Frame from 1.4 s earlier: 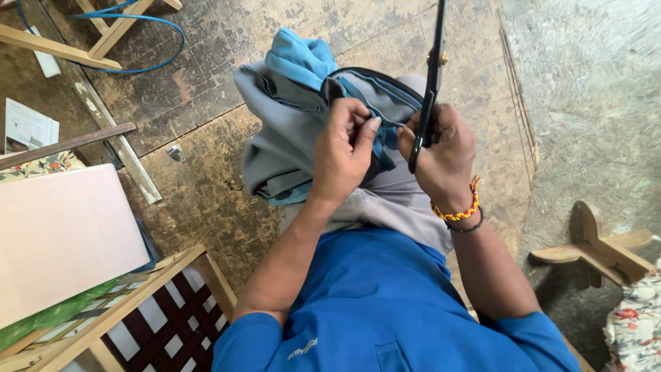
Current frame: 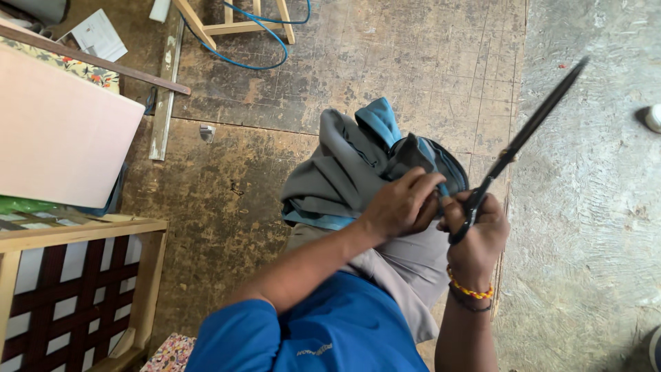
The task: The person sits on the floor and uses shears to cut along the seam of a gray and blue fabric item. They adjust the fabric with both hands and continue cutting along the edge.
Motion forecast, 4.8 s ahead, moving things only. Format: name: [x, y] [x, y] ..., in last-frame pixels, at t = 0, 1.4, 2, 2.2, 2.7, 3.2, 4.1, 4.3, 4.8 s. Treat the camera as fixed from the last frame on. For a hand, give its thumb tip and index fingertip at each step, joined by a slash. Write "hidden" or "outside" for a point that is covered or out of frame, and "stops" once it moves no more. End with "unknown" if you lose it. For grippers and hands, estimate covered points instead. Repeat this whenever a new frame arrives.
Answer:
large black shears: [509, 155] [408, 268] [408, 269] [409, 267] [488, 201] [491, 172] [501, 182] [497, 186] [503, 204]
gray and blue zippered fabric item: [367, 165] [378, 169] [378, 166] [379, 166] [381, 173] [370, 168] [362, 173] stops
left hand: [430, 195]/[439, 177] [424, 194]/[433, 180] [424, 194]/[432, 180] [425, 194]/[433, 180] [420, 212]/[433, 200] [409, 196]/[431, 194] [428, 213]/[430, 210] [430, 212]/[432, 212] [436, 200]/[452, 192]
right hand: [448, 201]/[459, 199] [389, 313]/[388, 317] [387, 312]/[391, 321] [389, 311]/[393, 320] [431, 236]/[449, 237] [444, 211]/[456, 213] [449, 219]/[457, 218] [449, 224]/[458, 222] [453, 234]/[460, 235]

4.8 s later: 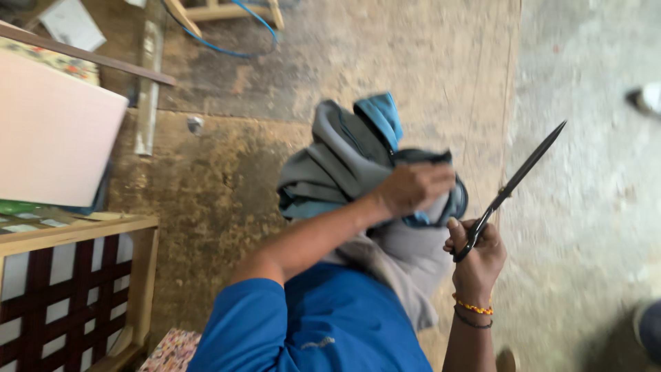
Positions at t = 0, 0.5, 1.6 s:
large black shears: [504, 193] [425, 264] [422, 256]
gray and blue zippered fabric item: [358, 162] [375, 166] [374, 166]
left hand: [436, 191]/[453, 183] [437, 186]/[444, 178] [434, 191]/[435, 183]
right hand: [454, 225]/[460, 226] [412, 312]/[405, 314] [402, 295]/[403, 304]

